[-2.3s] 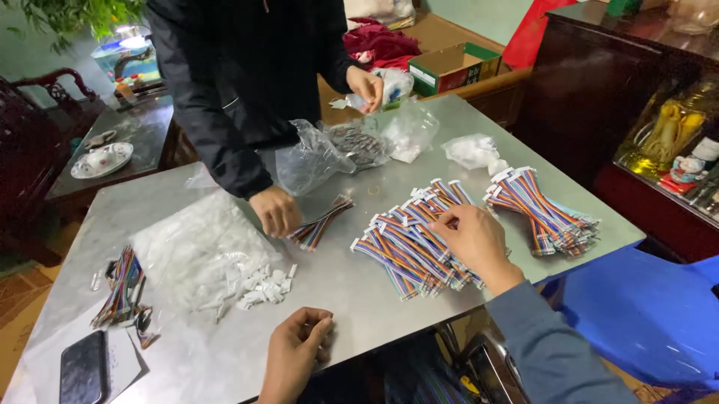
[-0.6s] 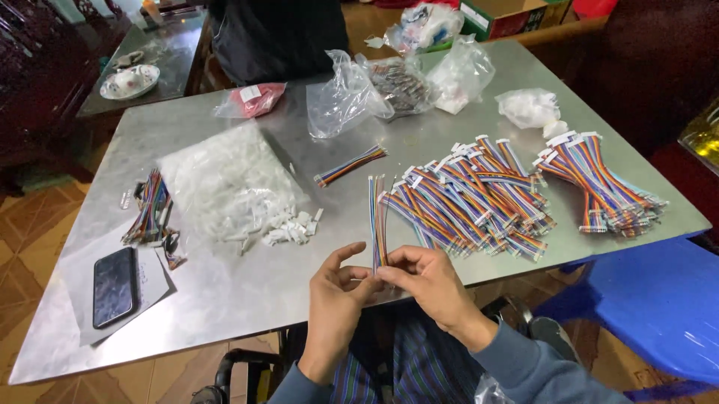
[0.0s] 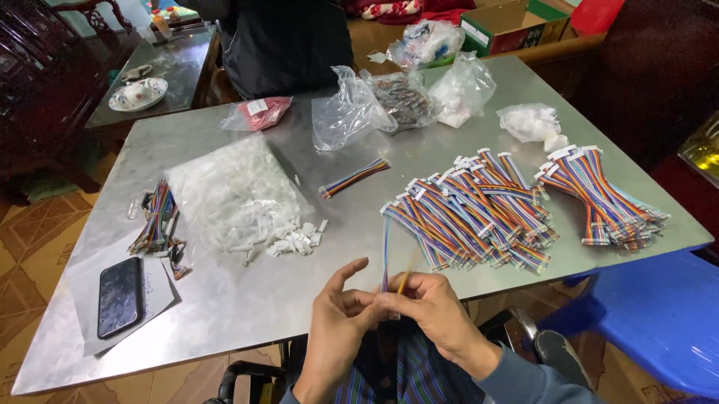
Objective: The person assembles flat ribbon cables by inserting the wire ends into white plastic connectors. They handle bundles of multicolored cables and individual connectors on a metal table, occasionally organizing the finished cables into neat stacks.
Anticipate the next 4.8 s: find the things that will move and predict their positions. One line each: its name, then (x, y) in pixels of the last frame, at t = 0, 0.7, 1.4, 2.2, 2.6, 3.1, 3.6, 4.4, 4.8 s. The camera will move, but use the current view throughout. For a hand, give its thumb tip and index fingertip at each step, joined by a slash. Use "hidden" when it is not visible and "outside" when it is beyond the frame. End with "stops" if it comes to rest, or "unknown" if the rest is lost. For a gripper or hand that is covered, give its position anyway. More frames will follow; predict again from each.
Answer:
multicolored ribbon cable: (392, 273) (400, 276) (403, 314) (406, 329) (406, 332) (408, 334) (411, 340) (433, 309) (438, 301)
left hand: (388, 299)/(367, 262) (388, 321)/(368, 276) (398, 352)/(385, 309) (387, 288)/(387, 296) (383, 287)/(386, 291) (385, 292)/(381, 302) (387, 291)/(386, 301) (367, 249)/(348, 239) (335, 228)/(333, 227)
right hand: (379, 297)/(385, 303) (375, 304)/(398, 312) (390, 277)/(403, 278) (386, 298)/(404, 308) (384, 301)/(406, 308) (386, 304)/(412, 309) (380, 305)/(410, 308) (399, 272)/(402, 277) (400, 277)/(402, 279)

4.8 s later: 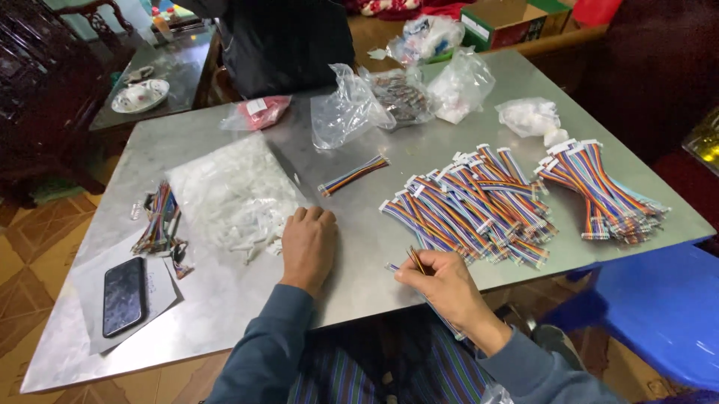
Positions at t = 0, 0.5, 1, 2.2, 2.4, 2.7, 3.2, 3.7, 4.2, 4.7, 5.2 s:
multicolored ribbon cable: (435, 299) (423, 302) (419, 308) (422, 313) (420, 312) (421, 311) (411, 311) (412, 291) (383, 271) (384, 276) (388, 281)
white plastic connector: hidden (370, 277) (374, 285) (374, 289) (374, 289) (375, 288) (376, 281) (398, 240) (364, 211) (362, 216) (370, 222)
left hand: (333, 226)/(331, 226) (368, 279)/(372, 270) (370, 286)/(376, 276) (374, 290)/(379, 280) (374, 290)/(378, 282) (375, 289)/(379, 281) (374, 282)/(381, 293) (433, 338)/(419, 320) (393, 306)/(387, 317) (393, 312)/(386, 320) (400, 325)/(386, 332)
right hand: (396, 275)/(398, 277) (389, 287)/(390, 295) (384, 295)/(388, 304) (385, 297)/(393, 308) (384, 297)/(389, 308) (383, 296)/(388, 306) (379, 291)/(388, 308) (398, 253)/(396, 260) (384, 305)/(387, 307) (382, 301)/(386, 309) (390, 285)/(394, 290)

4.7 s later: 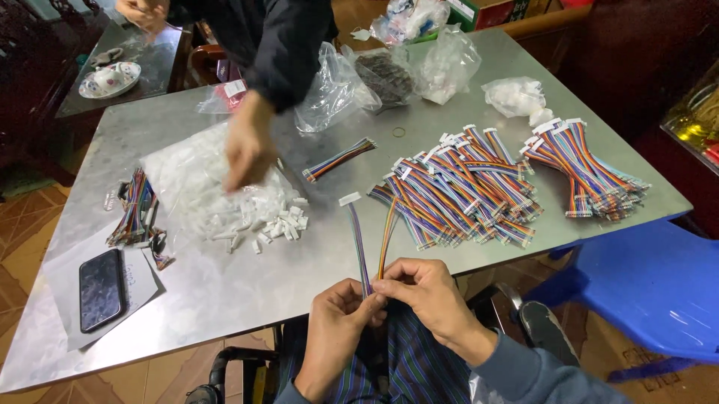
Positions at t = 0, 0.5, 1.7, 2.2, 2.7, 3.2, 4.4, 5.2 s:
multicolored ribbon cable: (373, 258) (378, 263) (390, 324) (404, 318) (420, 312) (420, 317) (425, 321) (410, 301)
white plastic connector: (349, 199) (358, 204) hidden (355, 294) (364, 281) (367, 276) (370, 275) (368, 270)
left hand: (384, 294)/(376, 302) (391, 306)/(377, 314) (375, 277)/(369, 284) (367, 272)/(365, 287) (363, 279)/(365, 270) (363, 272)/(369, 265) (366, 271)/(374, 264) (369, 275)/(369, 262)
right hand: (372, 283)/(376, 291) (380, 268)/(384, 272) (371, 287)/(380, 297) (373, 280)/(372, 286) (383, 271)/(383, 277) (382, 277)/(379, 283) (383, 274)/(385, 284) (380, 274)/(378, 281)

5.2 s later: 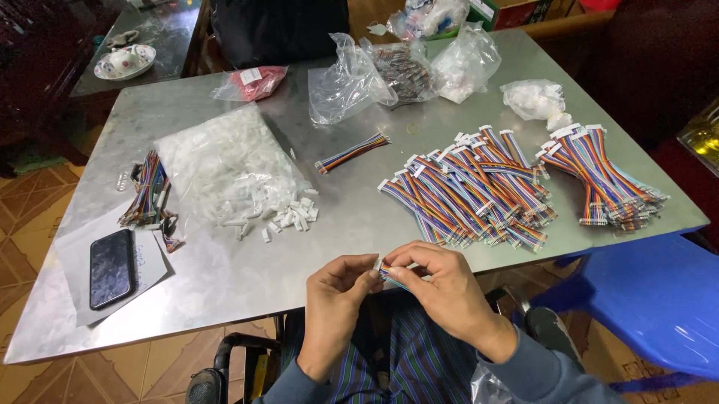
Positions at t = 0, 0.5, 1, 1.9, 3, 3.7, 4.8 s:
multicolored ribbon cable: (418, 299) (417, 294) (412, 297) (378, 295) (387, 313) (377, 304) (411, 281)
white plastic connector: (377, 265) (379, 265) (375, 271) (348, 265) (354, 266) (356, 266) (369, 237)
left hand: (378, 270)/(379, 257) (377, 271)/(377, 259) (376, 275)/(379, 266) (351, 258)/(347, 239) (365, 274)/(368, 257) (360, 265)/(369, 267) (361, 231)/(367, 248)
right hand: (390, 269)/(387, 276) (387, 267)/(389, 277) (383, 272)/(382, 282) (368, 283)/(367, 290) (371, 283)/(371, 287) (372, 283)/(376, 293) (386, 264)/(397, 279)

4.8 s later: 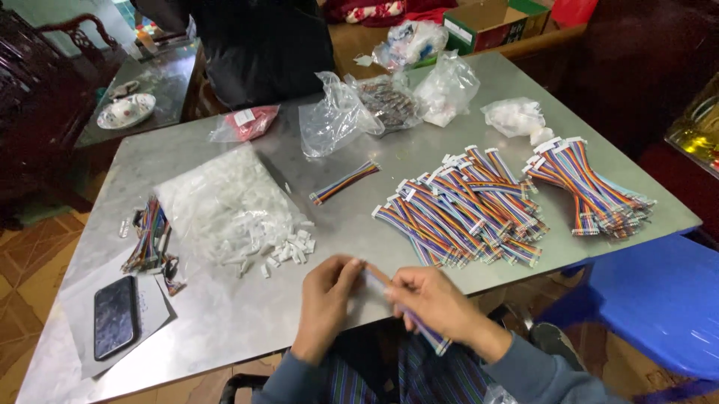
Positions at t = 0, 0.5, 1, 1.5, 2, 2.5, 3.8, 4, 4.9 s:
multicolored ribbon cable: (407, 309) (424, 277) (421, 281) (405, 318) (429, 263) (424, 226) (419, 220) stops
white plastic connector: (364, 267) (396, 230) (391, 237) (371, 278) (396, 225) (386, 210) (383, 204) stops
multicolored ribbon cable: hidden (353, 182) (347, 202) (369, 260) (353, 261) (333, 283) (377, 283) (378, 282) (387, 287)
left hand: (357, 261)/(364, 277) (325, 203)/(327, 197) (350, 232)/(357, 225) (369, 273)/(376, 283) (351, 287)/(363, 282) (330, 302)/(319, 285) (375, 317)/(356, 291) (375, 317)/(357, 288) (379, 325)/(360, 282)
right hand: (384, 291)/(395, 306) (407, 261)/(409, 275) (404, 269)/(406, 280) (378, 303)/(385, 306) (407, 239)/(411, 250) (411, 237)/(413, 232) (371, 312)/(375, 315) (373, 310)/(375, 317) (367, 315)/(378, 327)

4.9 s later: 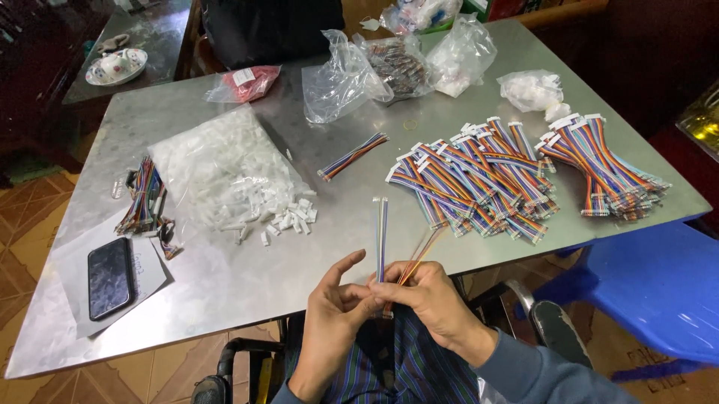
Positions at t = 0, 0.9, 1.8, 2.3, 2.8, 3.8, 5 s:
multicolored ribbon cable: (392, 258) (402, 286) (405, 310) (412, 291) (418, 283) (416, 285) (425, 287)
white plastic connector: hidden hidden hidden hidden (335, 267) (367, 262) (372, 267)
left hand: (383, 296)/(363, 252) (388, 320)/(376, 285) (369, 275)/(364, 287) (277, 238)/(252, 242) (341, 268)/(339, 261) (363, 263)/(371, 244) (371, 272)/(376, 255)
right hand: (371, 286)/(382, 298) (385, 255)/(396, 263) (373, 286)/(387, 295) (379, 268)/(382, 275) (383, 265)/(389, 273) (380, 270)/(380, 273) (385, 274)/(393, 280)

